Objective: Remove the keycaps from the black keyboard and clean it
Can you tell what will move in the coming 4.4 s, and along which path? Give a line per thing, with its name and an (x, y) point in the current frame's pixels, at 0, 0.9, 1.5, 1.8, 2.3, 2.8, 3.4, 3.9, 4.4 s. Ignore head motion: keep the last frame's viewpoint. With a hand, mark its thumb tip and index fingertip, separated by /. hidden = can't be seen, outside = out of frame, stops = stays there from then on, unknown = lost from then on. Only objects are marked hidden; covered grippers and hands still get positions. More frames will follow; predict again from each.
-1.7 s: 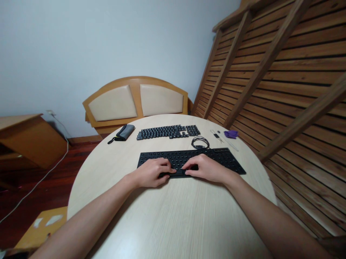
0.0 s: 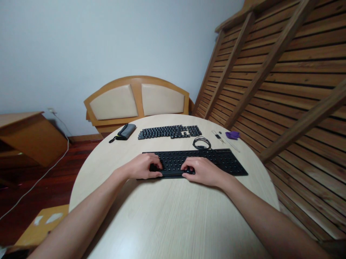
black keyboard base: (192, 163) (182, 159) (178, 165) (172, 167) stops
small black keycap: hidden hidden (171, 139) (171, 142) (178, 161) (174, 175) stops
left hand: (161, 175)/(161, 171) (163, 176)/(174, 166) (160, 181)/(165, 175) (162, 177)/(158, 177) (172, 182)/(171, 170) (171, 185)/(171, 175) stops
right hand: (185, 175)/(182, 172) (170, 148)/(168, 138) (171, 144)/(168, 140) (172, 144)/(168, 143) (177, 166)/(176, 160) (174, 180)/(175, 176) (178, 179)/(173, 174) (178, 179)/(170, 170) (177, 179)/(174, 174)

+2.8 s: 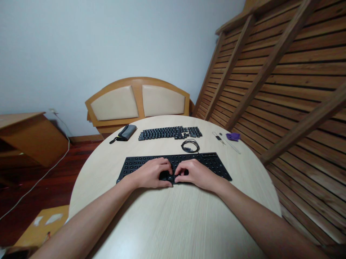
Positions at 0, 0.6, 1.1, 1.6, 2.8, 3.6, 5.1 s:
right hand: (175, 182)/(175, 178) (178, 181)/(173, 175) (178, 181)/(170, 172) (177, 180)/(174, 176) (177, 177)/(174, 176) (177, 180)/(174, 179) (176, 146)/(174, 140)

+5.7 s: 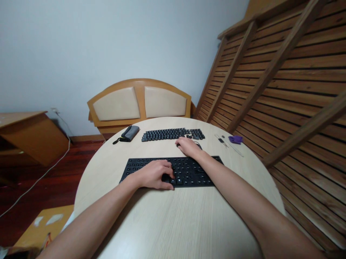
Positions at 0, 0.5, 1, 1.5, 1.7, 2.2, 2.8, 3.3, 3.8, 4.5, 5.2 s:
small black keycap: (177, 145) (183, 155) (187, 176) (185, 178) (185, 178) (183, 181) (183, 181) (183, 180) hidden hidden hidden
small black keycap: hidden hidden hidden hidden hidden hidden hidden hidden hidden (180, 151) (191, 177)
left hand: (173, 190)/(173, 181) (174, 188)/(173, 180) (175, 187)/(172, 180) (175, 187)/(173, 180) (175, 187)/(172, 180) (174, 187)/(173, 180) (173, 186)/(173, 179) (174, 187)/(173, 179) (174, 188)/(173, 180) (174, 187)/(173, 179) (184, 190)/(187, 179)
right hand: (179, 146)/(176, 145) (185, 155)/(181, 153) (188, 178)/(185, 175) (187, 180)/(184, 179) (188, 181)/(184, 180) (187, 183)/(184, 183) (187, 183)/(183, 183) (185, 178)/(184, 180) (183, 144)/(181, 138) (182, 151)/(178, 150) (193, 179)/(189, 178)

